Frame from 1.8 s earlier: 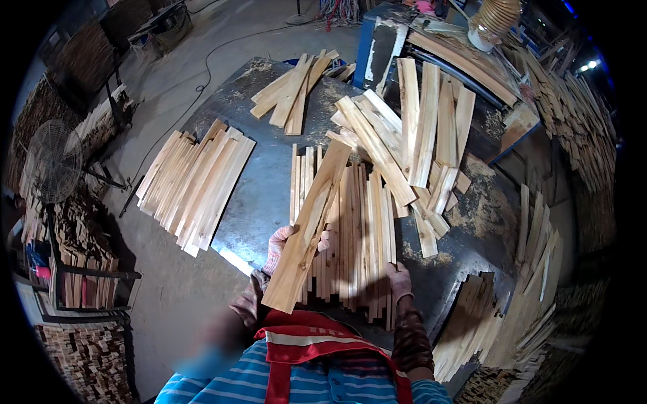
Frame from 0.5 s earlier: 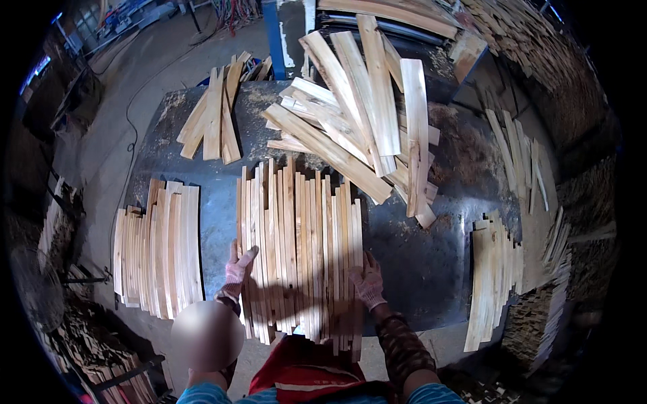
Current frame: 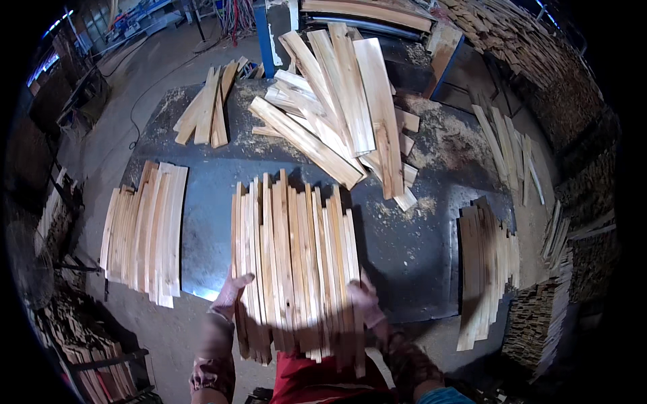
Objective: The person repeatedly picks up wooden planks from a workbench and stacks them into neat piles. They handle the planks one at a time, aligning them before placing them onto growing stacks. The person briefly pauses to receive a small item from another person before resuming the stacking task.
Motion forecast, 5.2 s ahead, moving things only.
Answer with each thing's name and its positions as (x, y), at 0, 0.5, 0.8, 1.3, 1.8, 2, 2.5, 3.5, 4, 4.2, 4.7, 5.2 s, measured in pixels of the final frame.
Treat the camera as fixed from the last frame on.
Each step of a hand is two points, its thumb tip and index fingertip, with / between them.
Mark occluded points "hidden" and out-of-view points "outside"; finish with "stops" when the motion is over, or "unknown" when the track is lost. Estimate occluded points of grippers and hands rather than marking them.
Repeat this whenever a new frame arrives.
bundle of wooden planks: (297, 268) (323, 307) (324, 305) (414, 287) (543, 332) hidden hidden hidden hidden hidden hidden hidden
right hand: (350, 289)/(356, 271) (370, 330)/(372, 318) (371, 332)/(372, 319) (418, 348)/(418, 331) (468, 399)/(475, 387) outside unknown

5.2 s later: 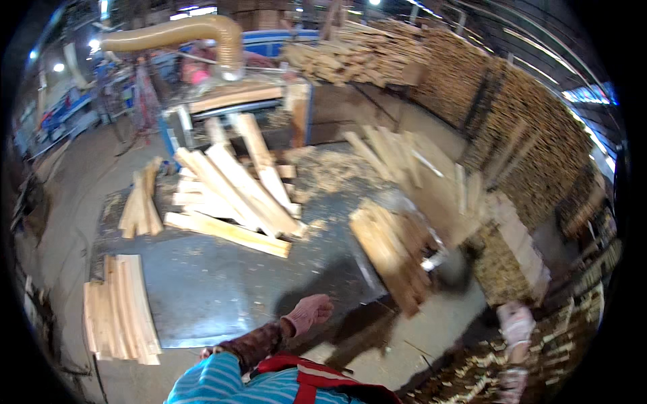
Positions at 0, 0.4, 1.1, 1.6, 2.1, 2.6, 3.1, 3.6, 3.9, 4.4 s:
blue banknote: hidden hidden hidden hidden hidden hidden (213, 270) (213, 270) (213, 270) (231, 261)
pale wooden plank: hidden (225, 196) (225, 196) (237, 201) (219, 231) (201, 249) (232, 249) (241, 256) (231, 252) (219, 243)
tan wooden plank: hidden (259, 167) (259, 167) (259, 167) (254, 171) (233, 226) hidden hidden hidden hidden
pair of narrow pale slats: hidden hidden (235, 126) (235, 126) (235, 126) (236, 148) (255, 196) (260, 251) (244, 237) (253, 248)
left hand: (325, 296)/(329, 300) (218, 295)/(227, 297) (248, 248)/(249, 251) (244, 241)/(247, 244) (233, 239)/(234, 237) (214, 246)/(213, 243) (241, 250)/(245, 249) (250, 256)/(249, 257) (238, 270)/(242, 269) (224, 271)/(233, 267)
right hand: (509, 304)/(512, 301) (259, 268)/(266, 253) (263, 213)/(266, 198) (264, 220)/(269, 219) (268, 211)/(284, 190) (238, 176)/(256, 157) (272, 239)/(273, 228) (281, 267)/(284, 260) (247, 257)/(239, 261) (237, 257)/(232, 256)

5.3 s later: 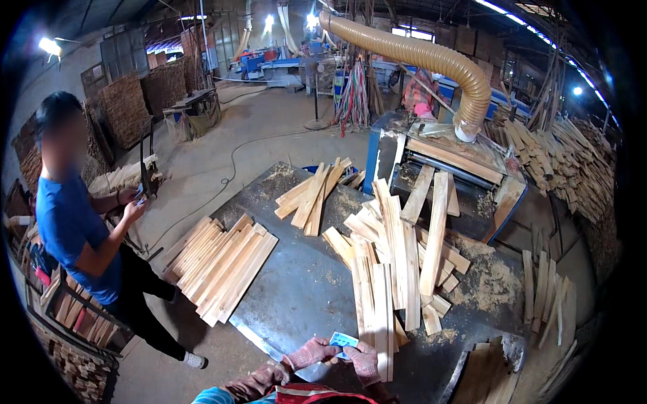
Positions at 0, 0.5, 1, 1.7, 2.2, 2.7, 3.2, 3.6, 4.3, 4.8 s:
blue banknote: (344, 343) (324, 352) (326, 340) (284, 335) (248, 392) (269, 403) outside outside hidden hidden
left hand: (339, 349)/(340, 353) (316, 343)/(323, 344) (319, 336)/(331, 342) (283, 339)/(293, 336) (252, 394)/(255, 396) outside outside outside outside (297, 403)/(294, 402)
right hand: (346, 348)/(344, 342) (328, 352)/(320, 347) (332, 346)/(330, 351) (294, 342)/(289, 348) (299, 393)/(298, 389) (299, 375)/(297, 372) outside outside (288, 397)/(286, 396) (284, 396)/(286, 396)

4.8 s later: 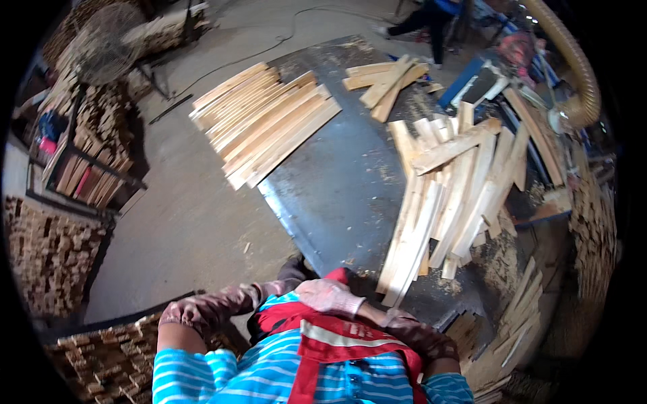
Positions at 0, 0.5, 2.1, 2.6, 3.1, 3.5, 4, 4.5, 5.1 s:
long light plank: hidden (508, 175) (508, 175) (508, 175) (508, 175) (508, 175) (505, 170) (461, 238) (476, 188)
bark-edged plank: (457, 145) (457, 145) (457, 145) (457, 145) (457, 145) (457, 145) (457, 145) (442, 138) (402, 68)
left hand: (300, 300)/(296, 298) (306, 286)/(304, 286) (312, 302)/(313, 303) (247, 282)/(252, 285) (262, 273)/(265, 270) (289, 255)/(289, 261) (285, 240)/(283, 228) (418, 172)/(415, 141) (412, 97)/(408, 72)
right hand: (299, 295)/(298, 294) (288, 289)/(287, 285) (282, 263)/(285, 264) (273, 284)/(273, 281) (359, 247)/(355, 249) (422, 252)/(419, 250) (473, 211)/(491, 216) (397, 278)/(409, 283) (415, 247)/(437, 251)

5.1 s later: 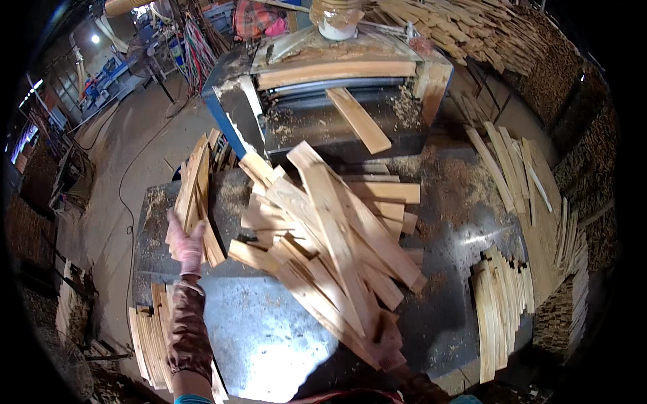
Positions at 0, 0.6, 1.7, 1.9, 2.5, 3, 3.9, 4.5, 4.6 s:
pale wooden plank: (337, 315) (337, 315) (337, 315) (337, 315) (329, 306) (279, 328) (272, 329) (265, 327) (253, 325)
tan wooden plank: hidden hidden hidden hidden (346, 311) (346, 311) (320, 341) (288, 344) (278, 342)
pair of narrow pale slats: (361, 311) (361, 311) (352, 302) (357, 303) (269, 330) (245, 324) hidden hidden hidden
long light plank: (339, 247) (297, 287) (269, 343) (270, 342) hidden hidden hidden hidden hidden
smooth light plank: (364, 217) (356, 220) (271, 351) (273, 347) hidden hidden hidden hidden hidden
left hand: (207, 228)/(181, 213) (301, 320)/(313, 308) (289, 362)/(288, 357) (289, 352)/(272, 345) (288, 352)/(270, 349) (279, 343)/(293, 336) (277, 345)/(265, 342) (261, 345)/(262, 342) (251, 345)/(253, 342)
right hand: (356, 339)/(379, 313) (394, 272)/(406, 255) (371, 350)/(388, 332) (374, 357)/(389, 338) (361, 358)/(370, 336) (322, 370)/(326, 350) (348, 363)/(335, 361) (333, 376)/(322, 370) (329, 380)/(319, 373)

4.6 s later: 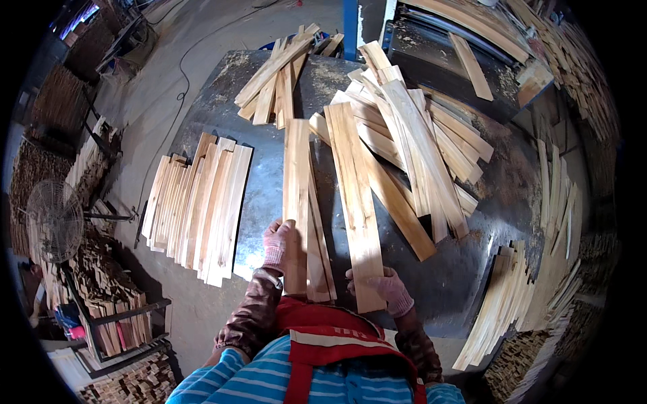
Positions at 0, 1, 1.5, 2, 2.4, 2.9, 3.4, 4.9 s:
tan wooden plank: (357, 207) (238, 194) (248, 208) hidden hidden hidden hidden hidden
yellowish plank: (394, 205) (394, 205) (389, 195) (364, 203) (310, 195) (281, 206) (289, 212) (360, 208)
narrow knotty slat: hidden hidden hidden (365, 167) (365, 167) (357, 202) (351, 215) (458, 285)
narrow wooden slat: hidden hidden hidden (373, 163) (373, 163) (369, 197) (364, 214) hidden
left hand: (290, 222)/(291, 221) (254, 216)/(274, 209) (245, 218)/(255, 226) (309, 228)/(297, 215) (317, 213)/(329, 210) (263, 205)/(299, 206) (268, 216)/(301, 217) (347, 232)/(378, 241)
right hand: (369, 279)/(357, 271) (327, 279)/(333, 254) (391, 243)/(411, 222) (369, 258)/(378, 241) (366, 204)/(379, 188) (381, 228)/(365, 227) (376, 268)/(354, 260) (433, 320)/(438, 318)

